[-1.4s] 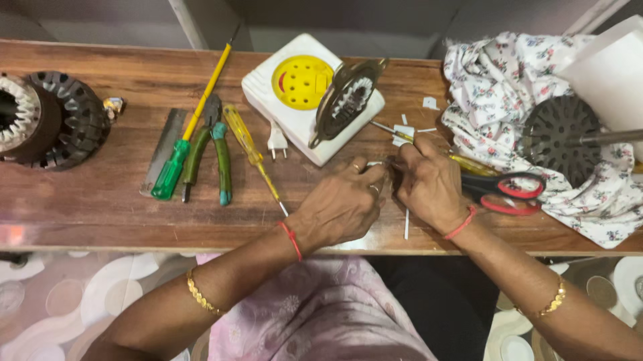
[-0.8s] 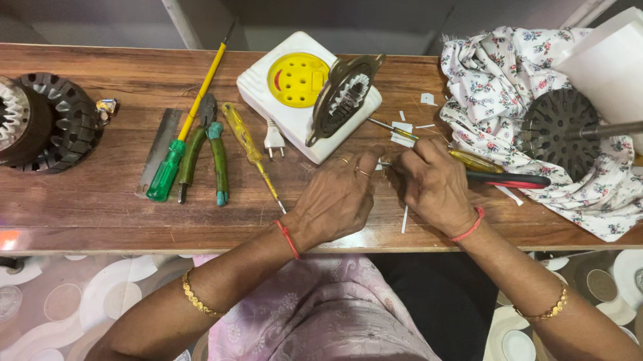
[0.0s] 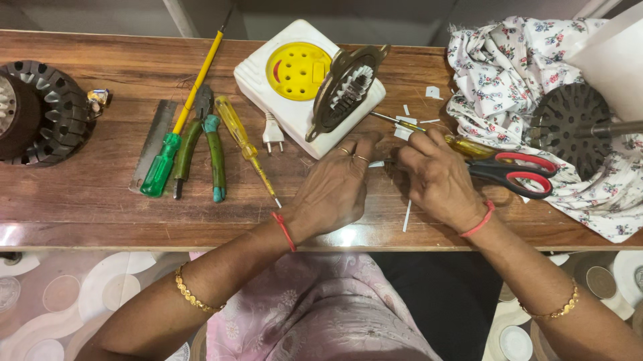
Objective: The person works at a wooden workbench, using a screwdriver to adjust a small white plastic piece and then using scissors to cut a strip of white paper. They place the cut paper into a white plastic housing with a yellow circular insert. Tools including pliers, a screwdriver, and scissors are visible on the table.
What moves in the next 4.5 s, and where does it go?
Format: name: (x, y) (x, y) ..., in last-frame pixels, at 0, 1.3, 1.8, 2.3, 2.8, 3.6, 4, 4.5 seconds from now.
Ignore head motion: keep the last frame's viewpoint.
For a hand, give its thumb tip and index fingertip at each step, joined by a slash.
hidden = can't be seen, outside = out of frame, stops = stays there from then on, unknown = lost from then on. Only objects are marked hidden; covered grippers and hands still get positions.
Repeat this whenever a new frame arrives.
red and black scissors: (487, 169) (496, 174) (498, 178) (496, 189) (489, 183) stops
left hand: (354, 179)/(374, 133) (356, 173)/(364, 160) (353, 178)/(365, 158) (351, 176)/(373, 154) (353, 173)/(374, 136) (361, 175)/(373, 142) (362, 174)/(371, 147) (366, 170)/(377, 148)
right hand: (407, 173)/(401, 161) (419, 175)/(414, 169) (426, 183)/(415, 175) (419, 174)/(417, 164) (387, 170)/(385, 151) (392, 168)/(394, 155) (390, 171)/(392, 151) (387, 182)/(396, 167)

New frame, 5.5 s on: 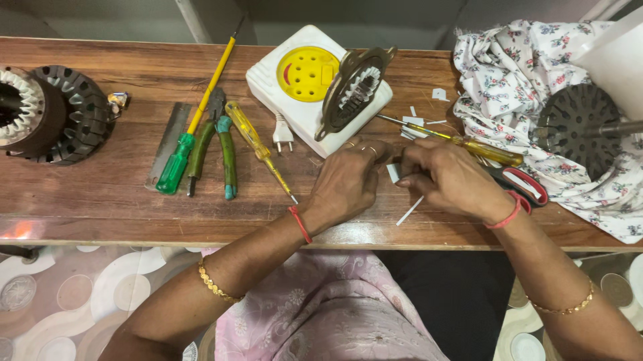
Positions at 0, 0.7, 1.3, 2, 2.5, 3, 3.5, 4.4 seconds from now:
left hand: (369, 169)/(391, 151) (384, 164)/(390, 160) (385, 164)/(387, 162) (385, 160)/(385, 162) (389, 167)/(387, 171) (391, 172)/(384, 173) (383, 167)/(387, 168) (393, 179)/(385, 180)
right hand: (406, 183)/(412, 174) (393, 169)/(402, 151) (395, 165)/(399, 162) (394, 164)/(395, 162) (397, 165)/(398, 167) (393, 168)/(398, 170) (398, 167)/(400, 167) (397, 174)/(395, 176)

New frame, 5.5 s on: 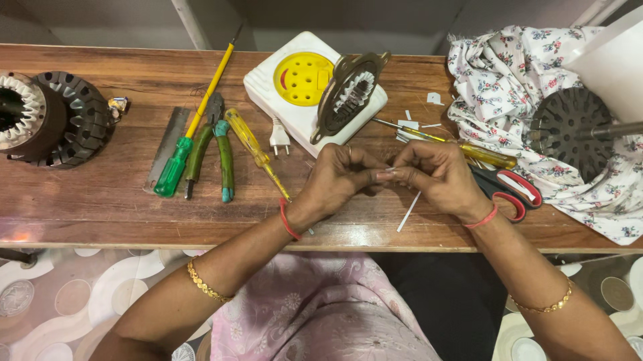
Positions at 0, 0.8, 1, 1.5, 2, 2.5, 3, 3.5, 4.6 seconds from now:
small white paper piece: (390, 170) (389, 175) (388, 173) (387, 177) (385, 179) (401, 171) (381, 176) (381, 180) (395, 180)
left hand: (386, 174)/(387, 173) (388, 181)/(386, 179) (388, 181)/(384, 181) (386, 180)/(381, 182) (371, 178)/(371, 172) (394, 193)/(390, 178) (382, 168)/(382, 171) (384, 171)/(378, 171) (378, 178)/(386, 167)
right hand: (393, 175)/(396, 175) (393, 177)/(395, 177) (391, 177)/(393, 177) (393, 181)/(393, 181) (399, 185)/(391, 177) (402, 162)/(404, 163) (394, 175)/(390, 172) (387, 177)/(395, 180) (440, 173)/(442, 160)

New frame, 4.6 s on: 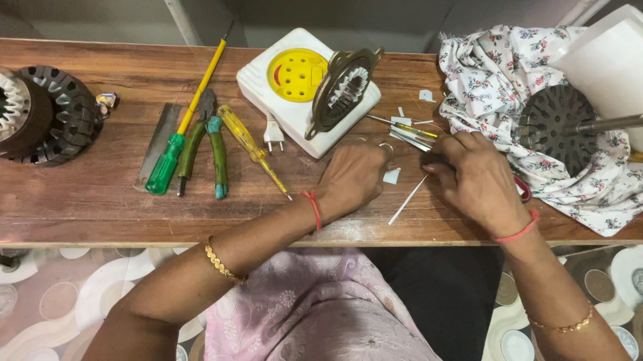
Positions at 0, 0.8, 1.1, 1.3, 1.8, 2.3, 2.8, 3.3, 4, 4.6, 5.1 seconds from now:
red and black scissors: (480, 170) (509, 180) (502, 188) (500, 188) (498, 190) (484, 167) (477, 164) (480, 174) (484, 180) (480, 178) (478, 176)
small white paper piece: (391, 176) (378, 171) (372, 169) (373, 167) (371, 165) (371, 163) (368, 162) (366, 161) (378, 165) (372, 170) (373, 171)
left hand: (374, 174)/(382, 163) (357, 181)/(372, 176) (348, 185)/(366, 166) (355, 200)/(363, 188) (358, 196)/(379, 175) (359, 197)/(370, 188) (364, 197)/(367, 188) (366, 203)/(363, 195) (370, 197)/(368, 190) (363, 182)/(371, 120) (353, 183)/(370, 130)
right hand: (435, 169)/(437, 156) (445, 177)/(431, 159) (440, 182)/(419, 163) (429, 186)/(417, 175) (428, 188)/(412, 170) (419, 177)/(392, 163) (411, 178)/(398, 167) (410, 176)/(404, 167) (408, 176)/(400, 164) (405, 177)/(404, 174) (409, 179)/(405, 174)

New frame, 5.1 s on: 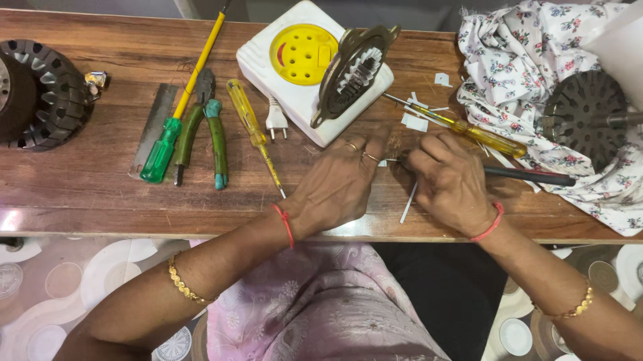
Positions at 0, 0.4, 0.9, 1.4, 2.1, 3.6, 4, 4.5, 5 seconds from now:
red and black scissors: (497, 172) (499, 169) (498, 170) (503, 176) (503, 157) stops
left hand: (360, 176)/(381, 119) (365, 177)/(389, 125) (367, 176)/(385, 128) (369, 175)/(390, 123) (365, 176)/(387, 134) (365, 170)/(378, 136) (366, 169)/(377, 141) (385, 178)/(380, 159) (379, 163)/(383, 134)
right hand: (421, 173)/(416, 167) (426, 174)/(413, 166) (429, 179)/(417, 171) (430, 173)/(425, 167) (392, 170)/(396, 150) (392, 166)/(396, 152) (396, 165)/(396, 149) (405, 160)/(408, 155) (402, 159)/(400, 144)

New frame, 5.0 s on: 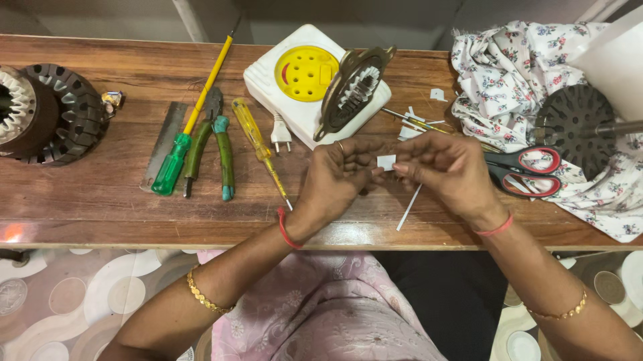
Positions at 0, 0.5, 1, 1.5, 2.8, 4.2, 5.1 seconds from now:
small white paper piece: (386, 162) (385, 164) (381, 169) (382, 176) (382, 173) (367, 113) hidden
left hand: (378, 172)/(381, 145) (376, 169)/(375, 156) (371, 170)/(376, 166) (379, 173)/(378, 172) (384, 179)/(384, 168) (308, 86)/(292, 53) (323, 83)/(314, 51)
right hand: (400, 169)/(398, 154) (393, 166)/(396, 160) (386, 168)/(385, 165) (391, 176)/(393, 174) (388, 180)/(395, 179) (387, 109)/(381, 101) (376, 105)/(373, 100)

